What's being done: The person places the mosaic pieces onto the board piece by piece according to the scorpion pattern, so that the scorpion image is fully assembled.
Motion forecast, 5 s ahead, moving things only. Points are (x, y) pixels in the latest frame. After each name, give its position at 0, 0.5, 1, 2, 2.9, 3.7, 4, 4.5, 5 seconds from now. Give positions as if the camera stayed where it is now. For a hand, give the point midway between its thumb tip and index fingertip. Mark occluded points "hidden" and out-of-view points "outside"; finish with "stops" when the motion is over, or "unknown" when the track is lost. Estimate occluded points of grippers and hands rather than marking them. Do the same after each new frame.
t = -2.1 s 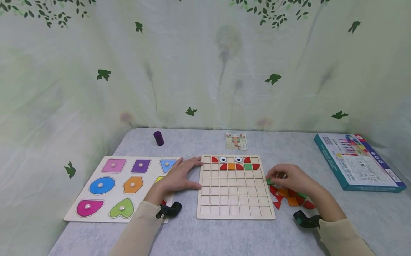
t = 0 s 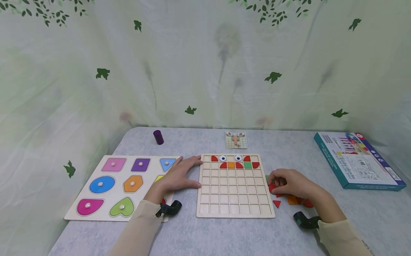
red quarter-circle tile: (272, 188) (272, 186) (271, 182) (248, 157) (223, 160) (211, 161) (209, 162) stops
right hand: (263, 188) (264, 186) (263, 182) (238, 159) (216, 158) (203, 160) (201, 161) stops

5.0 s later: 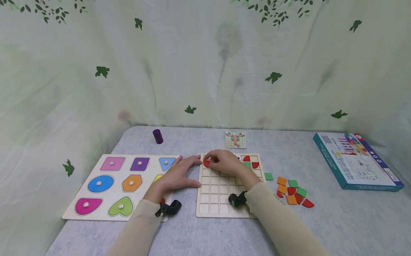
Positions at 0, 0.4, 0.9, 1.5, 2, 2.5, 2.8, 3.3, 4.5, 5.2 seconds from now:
right hand: (200, 163) (201, 164) (201, 162) (204, 163) (225, 164) (246, 165) (254, 169) (259, 173) (261, 175) (259, 171)

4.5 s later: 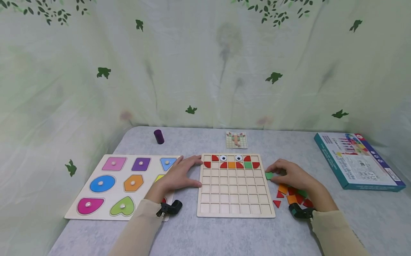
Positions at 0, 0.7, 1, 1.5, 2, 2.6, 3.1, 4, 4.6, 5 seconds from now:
green square tile: (270, 176) (267, 171) (265, 168) (252, 163) (240, 160) (226, 162) (218, 163) stops
right hand: (262, 175) (259, 171) (257, 168) (245, 164) (233, 161) (219, 162) (210, 164) stops

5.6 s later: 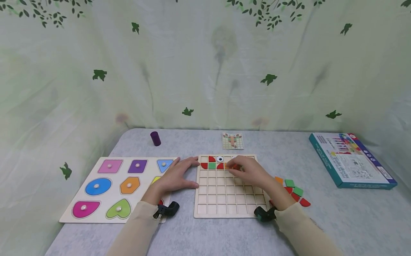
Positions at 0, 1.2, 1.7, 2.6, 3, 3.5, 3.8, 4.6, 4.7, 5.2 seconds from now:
orange square tile: (279, 180) hidden hidden (278, 178) (277, 178) (276, 176) (274, 174) (260, 168) (258, 168) (248, 167)
orange square tile: (279, 189) (279, 189) (279, 189) (274, 183) (272, 183) (272, 183) (272, 183) (272, 183) (272, 183) hidden
right hand: (222, 170) (251, 174) (261, 179) (265, 182) (265, 181) (265, 178) (263, 175) (250, 169) (247, 169) (238, 170)

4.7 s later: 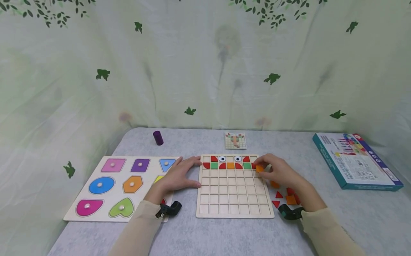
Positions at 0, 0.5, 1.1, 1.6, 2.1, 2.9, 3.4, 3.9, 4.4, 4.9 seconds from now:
orange square tile: (260, 169) (251, 168) (239, 168) (234, 171) stops
right hand: (250, 169) (240, 170) (229, 170) (226, 172) (225, 174) (224, 173) (225, 172) (232, 174) (251, 174) (266, 175)

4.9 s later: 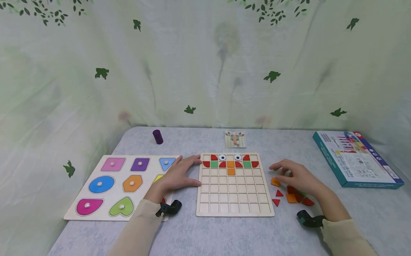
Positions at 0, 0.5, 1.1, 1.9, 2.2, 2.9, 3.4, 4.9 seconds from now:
green square tile: (294, 183) (294, 183) (294, 183) (286, 179) (284, 177) (272, 171) (260, 165) (227, 170)
green square tile: (302, 193) (302, 193) (302, 193) (292, 185) (289, 185) (280, 179) stops
right hand: (266, 174) (276, 175) (285, 183) (279, 178) (277, 177) (265, 169) (254, 163) (221, 170)

